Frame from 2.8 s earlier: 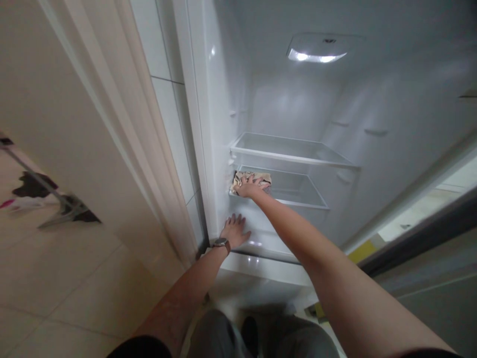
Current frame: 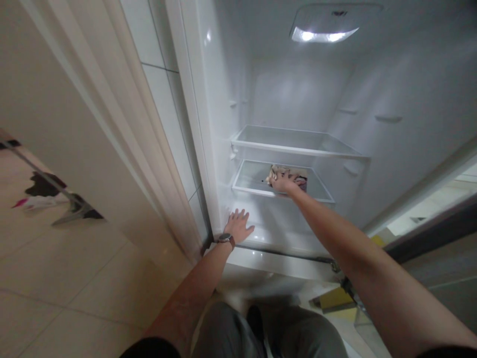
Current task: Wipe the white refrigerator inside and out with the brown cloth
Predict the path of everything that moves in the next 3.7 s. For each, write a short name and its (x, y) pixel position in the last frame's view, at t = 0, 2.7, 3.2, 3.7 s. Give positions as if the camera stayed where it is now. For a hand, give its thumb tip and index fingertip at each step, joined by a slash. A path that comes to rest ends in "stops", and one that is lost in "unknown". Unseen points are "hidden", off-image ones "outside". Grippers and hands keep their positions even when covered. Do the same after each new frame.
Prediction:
brown patterned cloth: (287, 179) hidden (254, 141) (290, 153)

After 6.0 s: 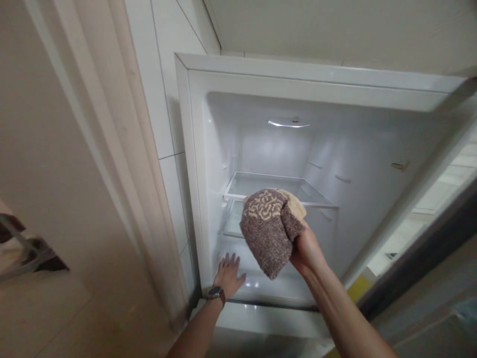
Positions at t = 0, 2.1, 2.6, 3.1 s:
brown patterned cloth: (271, 227) hidden hidden (248, 184)

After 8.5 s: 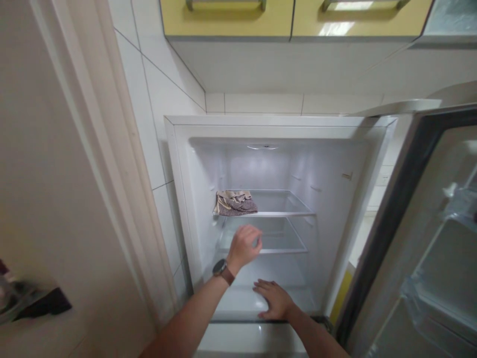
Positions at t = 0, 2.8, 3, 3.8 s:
brown patterned cloth: (235, 203) (288, 197) (284, 198) (297, 173)
left hand: (257, 239)/(261, 237) (307, 207)/(295, 194) (298, 207)/(292, 199) (300, 171)/(304, 170)

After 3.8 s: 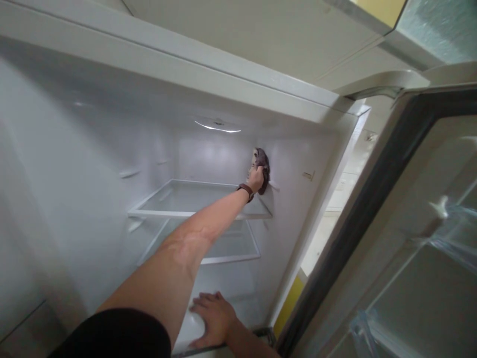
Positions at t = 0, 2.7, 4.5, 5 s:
brown patterned cloth: (260, 169) (143, 128) hidden hidden
left hand: (263, 167)/(267, 167) (175, 153)/(176, 153) unknown

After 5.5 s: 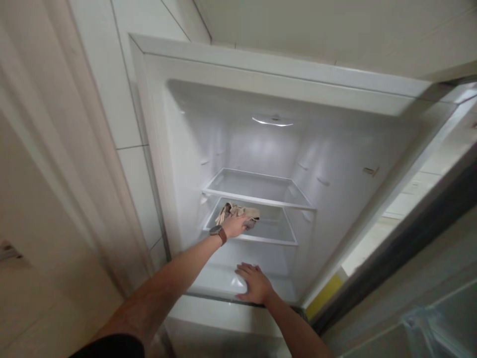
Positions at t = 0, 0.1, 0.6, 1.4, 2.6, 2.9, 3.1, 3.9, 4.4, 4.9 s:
brown patterned cloth: (238, 216) (237, 218) (238, 219) (238, 219) (301, 147) (269, 146) (248, 145) (241, 156) (281, 165) (264, 173)
left hand: (245, 227)/(251, 217) (246, 234)/(251, 219) (218, 302)/(228, 265) (218, 301)/(230, 265) (224, 276)/(231, 268) unknown
right hand: (237, 303)/(235, 273) (237, 303)/(235, 273) (237, 302)/(235, 273) (223, 232)/(230, 210) (292, 144)/(297, 139) unknown

